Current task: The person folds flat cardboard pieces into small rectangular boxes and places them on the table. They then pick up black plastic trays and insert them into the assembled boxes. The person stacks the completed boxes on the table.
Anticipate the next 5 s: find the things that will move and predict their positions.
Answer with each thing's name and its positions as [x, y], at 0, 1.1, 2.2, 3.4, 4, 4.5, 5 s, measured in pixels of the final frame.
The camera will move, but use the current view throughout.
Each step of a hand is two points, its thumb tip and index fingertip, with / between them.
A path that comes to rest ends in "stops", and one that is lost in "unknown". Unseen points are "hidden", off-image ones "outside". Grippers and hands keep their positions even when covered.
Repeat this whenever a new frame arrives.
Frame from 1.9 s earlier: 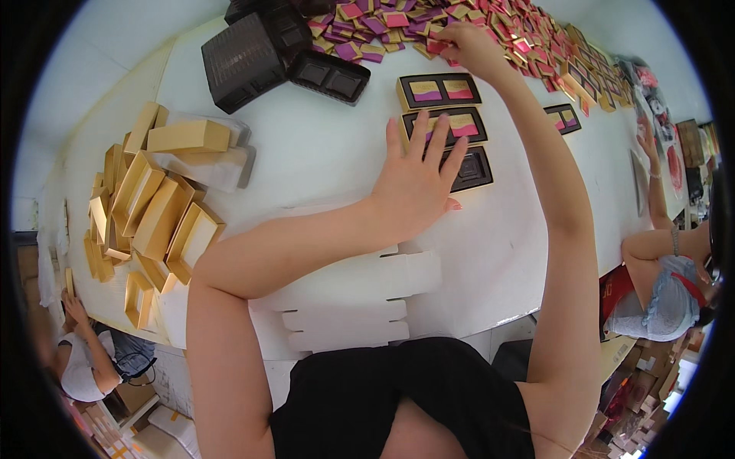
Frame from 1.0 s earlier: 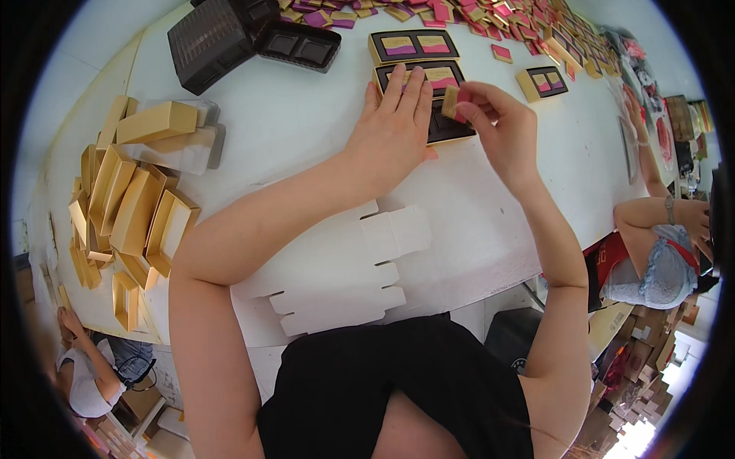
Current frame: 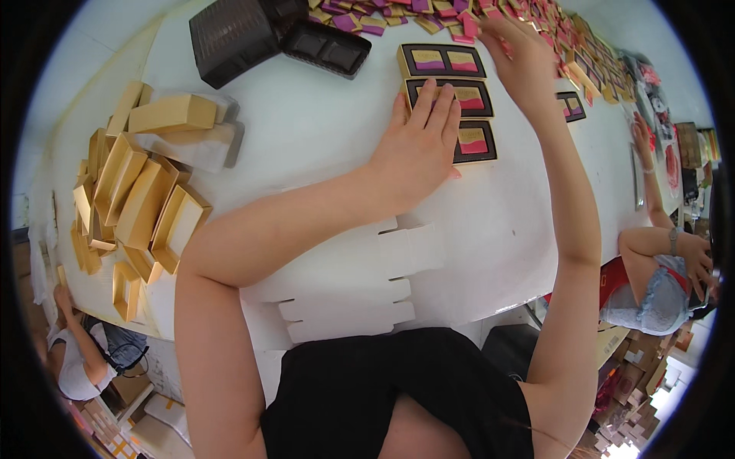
stack of flat white cardboard blanks: [347, 275] [347, 275] [347, 275] [347, 275] [347, 275] [344, 253] [357, 261]
set of three filled gold boxes: [456, 100] [461, 103] [563, 196] [603, 195] stops
left hand: [451, 171]/[451, 104] [436, 178]/[443, 93] [334, 338]/[356, 282] [154, 187]/[131, 165] [207, 228]/[151, 191] [255, 301]/[179, 271] [349, 324]/[355, 282]
right hand: [480, 36]/[479, 24] [454, 175]/[455, 141] [552, 177]/[568, 154] [389, 117]/[375, 70] [265, 144]/[255, 99] [384, 172]/[383, 131] [399, 194]/[410, 144]

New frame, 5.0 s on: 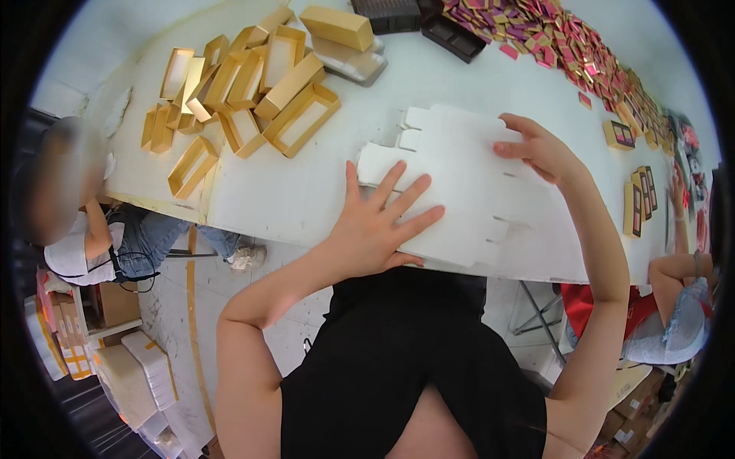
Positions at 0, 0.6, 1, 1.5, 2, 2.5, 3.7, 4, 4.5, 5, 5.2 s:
stack of flat white cardboard blanks: [450, 189] outside [397, 11] stops
gold cardboard box: [338, 28] [338, 28] [328, 32] [515, 147] [524, 182] [519, 204] [502, 205] [502, 205] [502, 205] [489, 197] [513, 202]
gold cardboard box: [291, 86] [291, 86] [311, 100] [423, 125] [456, 142] [485, 129] [474, 91] [474, 91] [474, 91] [474, 91] [507, 115]
gold cardboard box: [303, 119] [303, 119] [333, 131] [454, 150] [493, 156] [497, 167] [497, 132] [493, 135] [489, 144] [469, 129] [499, 152]
gold cardboard box: [283, 57] [283, 57] [283, 57] [283, 57] [283, 57] [283, 57] [283, 57] [283, 57] [329, 100] [389, 167] [416, 155]
gold cardboard box: hidden hidden hidden [279, 92] [279, 92] [279, 92] [279, 92] [279, 92] [294, 78] [370, 129] [403, 120]
left hand: [414, 265]/[441, 212] [314, 147]/[291, 114] [315, 167]/[304, 165] [440, 203]/[434, 181] [421, 190]/[411, 188] [490, 200]/[474, 117] [458, 136]/[458, 107] [456, 146]/[459, 128] [336, 116]/[305, 78] [371, 196]/[376, 143] [398, 187]/[409, 134]
right hand: [492, 146]/[499, 125] outside [345, 21]/[358, 1] [537, 161]/[534, 149] [524, 195]/[527, 149] [512, 174]/[519, 130] [519, 163]/[527, 142] [517, 163]/[519, 122] [520, 178]/[519, 129] [484, 181]/[475, 107] [506, 183]/[503, 125]

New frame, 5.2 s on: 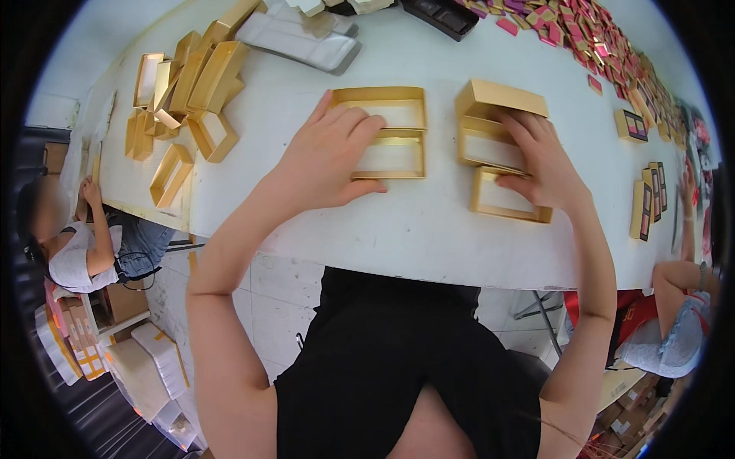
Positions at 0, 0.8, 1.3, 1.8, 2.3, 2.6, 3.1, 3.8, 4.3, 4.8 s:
gold cardboard box: [509, 196] [533, 189] [528, 176] [550, 173] [563, 161] stops
gold cardboard box: [502, 100] [521, 83] [537, 95] [559, 94] [572, 91] stops
gold cardboard box: [491, 143] [524, 140] [522, 129] [547, 127] [569, 123] stops
gold cardboard box: [388, 155] [467, 153] [467, 140] [504, 118] [499, 86] stops
gold cardboard box: [381, 108] [477, 111] [479, 97] [512, 81] [510, 45] stops
stack of black plastic trays: [441, 16] [441, 16] [441, 16] [441, 16] [448, 9] [547, 57] [599, 128] [468, 167] stops
left hand: [377, 184]/[385, 127] [467, 167]/[485, 79] [461, 164]/[476, 92] [501, 138]/[507, 84] [434, 29]/[441, 25] [529, 35]/[525, 26] [587, 106]/[577, 88] [526, 158]/[531, 116] [525, 97]/[532, 68] [522, 93]/[541, 70]
right hand: [501, 175]/[497, 111] [530, 169]/[532, 94] [523, 159]/[524, 101] [544, 158]/[542, 101] [570, 130]/[589, 88] [564, 120]/[619, 78] [560, 143]/[594, 77] [558, 106]/[550, 78] [559, 112]/[553, 71] [560, 106]/[550, 68]

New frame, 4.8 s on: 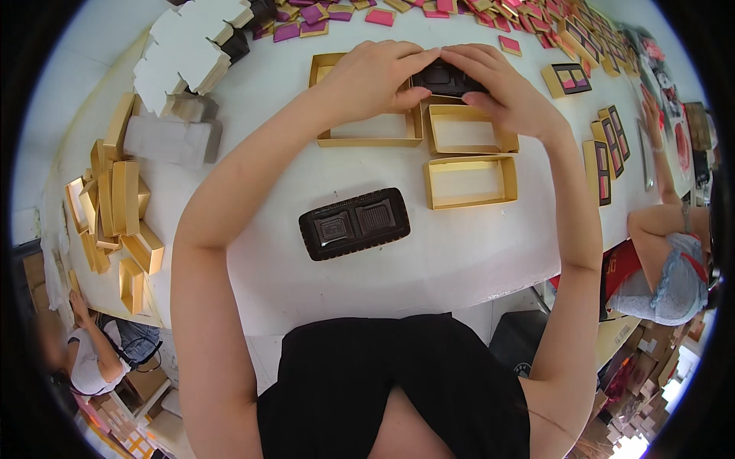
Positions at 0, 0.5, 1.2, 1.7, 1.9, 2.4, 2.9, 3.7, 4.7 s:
gold cardboard box: [460, 98] [460, 98] [449, 80] [453, 80] [450, 78] [440, 71] stops
stack of black plastic trays: [355, 224] [355, 224] [355, 224] [355, 224] [355, 224] [345, 193] [418, 198] [284, 168] [284, 168]
black plastic tray: [446, 78] [453, 75] [446, 59] stops
left hand: [419, 93]/[436, 58] [426, 92]/[429, 57] [414, 71]/[422, 43] [413, 71]/[421, 50] [416, 64]/[421, 39] [315, 227]/[320, 223] [432, 109]/[438, 121] [406, 167]/[424, 127] [412, 161]/[424, 138]
right hand: [470, 93]/[445, 54] [486, 93]/[478, 71] [486, 70]/[479, 57] [490, 68]/[483, 57] [479, 69]/[472, 54] [498, 166]/[479, 148] [437, 212]/[448, 131] [473, 162]/[457, 124] [493, 165]/[487, 125]

